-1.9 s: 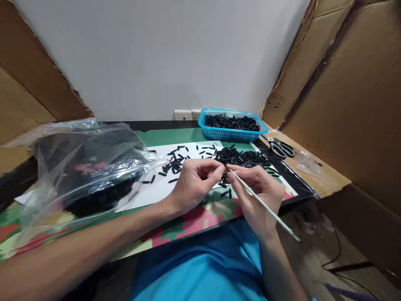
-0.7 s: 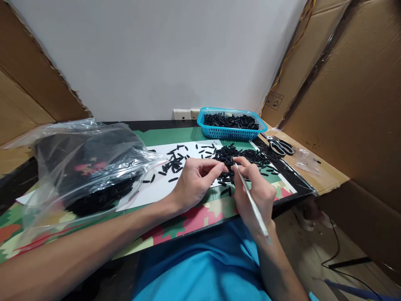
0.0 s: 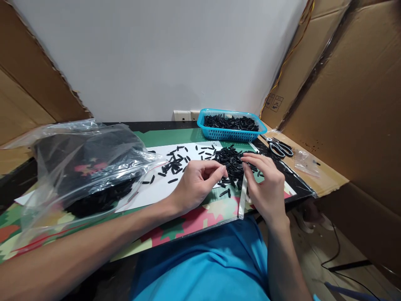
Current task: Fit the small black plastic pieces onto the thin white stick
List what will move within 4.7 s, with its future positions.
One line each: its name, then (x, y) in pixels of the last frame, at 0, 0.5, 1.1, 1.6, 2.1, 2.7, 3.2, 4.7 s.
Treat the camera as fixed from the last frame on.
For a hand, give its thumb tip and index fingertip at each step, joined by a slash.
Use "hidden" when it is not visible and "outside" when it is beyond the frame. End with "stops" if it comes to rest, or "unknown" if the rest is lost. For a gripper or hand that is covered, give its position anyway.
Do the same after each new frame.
right hand: (246, 165)/(239, 159) (235, 173)/(231, 171) (232, 177)/(231, 168) (236, 174)/(235, 171) (235, 173)/(235, 172) (233, 175)/(232, 173) stops

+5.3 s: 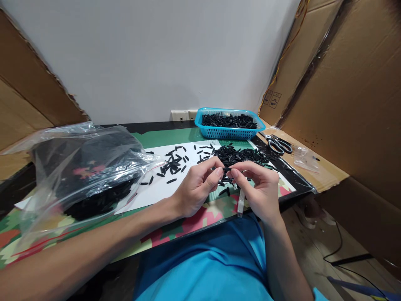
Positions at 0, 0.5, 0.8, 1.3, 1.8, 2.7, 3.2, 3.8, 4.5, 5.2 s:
small black plastic piece: (227, 170) (226, 171) (226, 170) (229, 171) (229, 172) (234, 177) (238, 172) (230, 172) (230, 170) (229, 168)
left hand: (224, 170)/(221, 179) (223, 170)/(222, 180) (223, 170)/(221, 180) (227, 174)/(223, 183) (227, 180)/(226, 186) (231, 182)/(228, 189) (225, 166)/(223, 176) (230, 173)/(229, 183) (215, 156)/(225, 154) (230, 171)/(223, 178)
right hand: (233, 172)/(229, 172) (232, 174)/(228, 173) (233, 173)/(228, 171) (233, 173)/(233, 169) (235, 174)/(231, 173) (241, 176)/(238, 181) (251, 170)/(251, 174) (236, 173)/(233, 174) (208, 188)/(207, 191) (234, 166)/(231, 169)

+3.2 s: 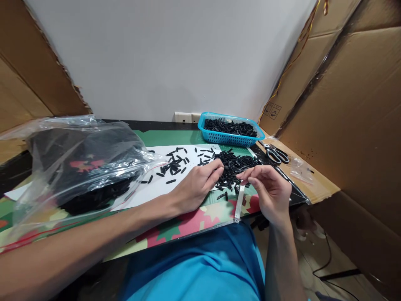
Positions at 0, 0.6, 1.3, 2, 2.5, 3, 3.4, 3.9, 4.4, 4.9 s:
small black plastic piece: (239, 177) (231, 176) (230, 174) (230, 172) (230, 171) (230, 171) (238, 169) (251, 162) hidden hidden
left hand: (226, 171)/(223, 180) (231, 178)/(228, 187) (218, 160)/(226, 159) (231, 176)/(223, 182) (229, 175)/(225, 180) (228, 175)/(226, 179) (217, 200)/(205, 191) (200, 199)/(193, 203) (206, 198)/(208, 198) (226, 171)/(220, 183)
right hand: (251, 177)/(251, 180) (236, 178)/(233, 179) (208, 191)/(206, 194) (234, 172)/(231, 174) (234, 172)/(230, 172) (234, 174)/(232, 172) (239, 170)/(237, 171) (251, 165)/(247, 168) (253, 124)/(254, 129) (223, 180)/(218, 174)

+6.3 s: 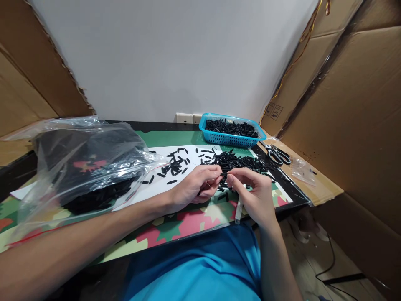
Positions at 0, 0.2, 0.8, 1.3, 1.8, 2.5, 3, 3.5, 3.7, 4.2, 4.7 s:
small black plastic piece: (225, 176) (225, 174) (225, 176) (225, 176) (224, 175) (229, 171) (223, 177) (315, 96) hidden hidden hidden
left hand: (222, 173)/(217, 183) (223, 170)/(216, 183) (225, 170)/(216, 185) (225, 170)/(216, 187) (224, 171)/(217, 187) (222, 169)/(213, 184) (225, 171)/(216, 189) (219, 166)/(220, 191) (218, 164)/(216, 189) (210, 158)/(219, 172) (209, 156)/(215, 167)
right hand: (229, 176)/(226, 179) (230, 176)/(227, 176) (231, 176)/(228, 177) (231, 175)/(227, 179) (229, 176)/(225, 180) (235, 175)/(230, 172) (227, 182)/(221, 177) (312, 109)/(307, 93) (249, 137)/(245, 136) (200, 193)/(199, 200) (207, 190)/(200, 195)

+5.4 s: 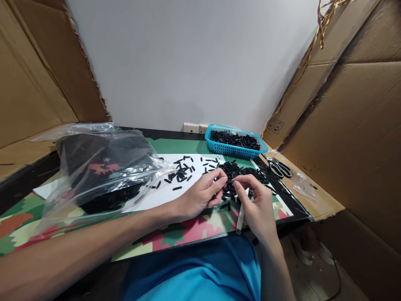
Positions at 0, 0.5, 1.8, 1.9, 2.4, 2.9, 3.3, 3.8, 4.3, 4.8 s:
small black plastic piece: (231, 180) (232, 182) (231, 181) (231, 181) (266, 124) hidden hidden hidden hidden hidden
left hand: (229, 178)/(225, 188) (229, 177)/(226, 192) (230, 179)/(226, 195) (231, 180)/(226, 195) (224, 176)/(223, 192) (221, 167)/(224, 181) (216, 165)/(225, 177) (228, 177)/(223, 194) (229, 178)/(221, 191) (227, 179)/(221, 192)
right hand: (236, 182)/(232, 185) (237, 182)/(234, 188) (238, 181)/(234, 185) (237, 182)/(233, 183) (275, 131)/(268, 134) (220, 191)/(217, 196) (205, 202)/(202, 202) (235, 182)/(230, 186) stops

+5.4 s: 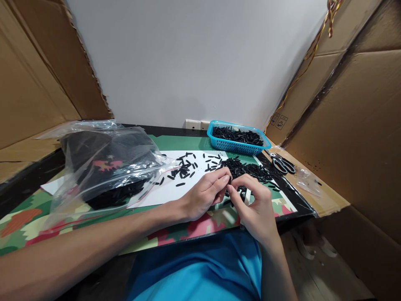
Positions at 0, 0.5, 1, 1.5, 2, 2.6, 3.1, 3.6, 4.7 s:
left hand: (231, 176)/(226, 191) (235, 180)/(227, 193) (236, 187)/(226, 199) (236, 184)/(226, 196) (233, 173)/(224, 186) (230, 172)/(221, 186) (233, 176)/(227, 186) (233, 177)/(224, 192) (210, 154)/(218, 161)
right hand: (230, 187)/(231, 196) (237, 182)/(234, 196) (236, 188)/(237, 203) (235, 187)/(237, 197) (235, 179)/(233, 191) (231, 181)/(228, 178) (238, 179)/(232, 180) (239, 177)/(233, 186) (225, 174)/(225, 175)

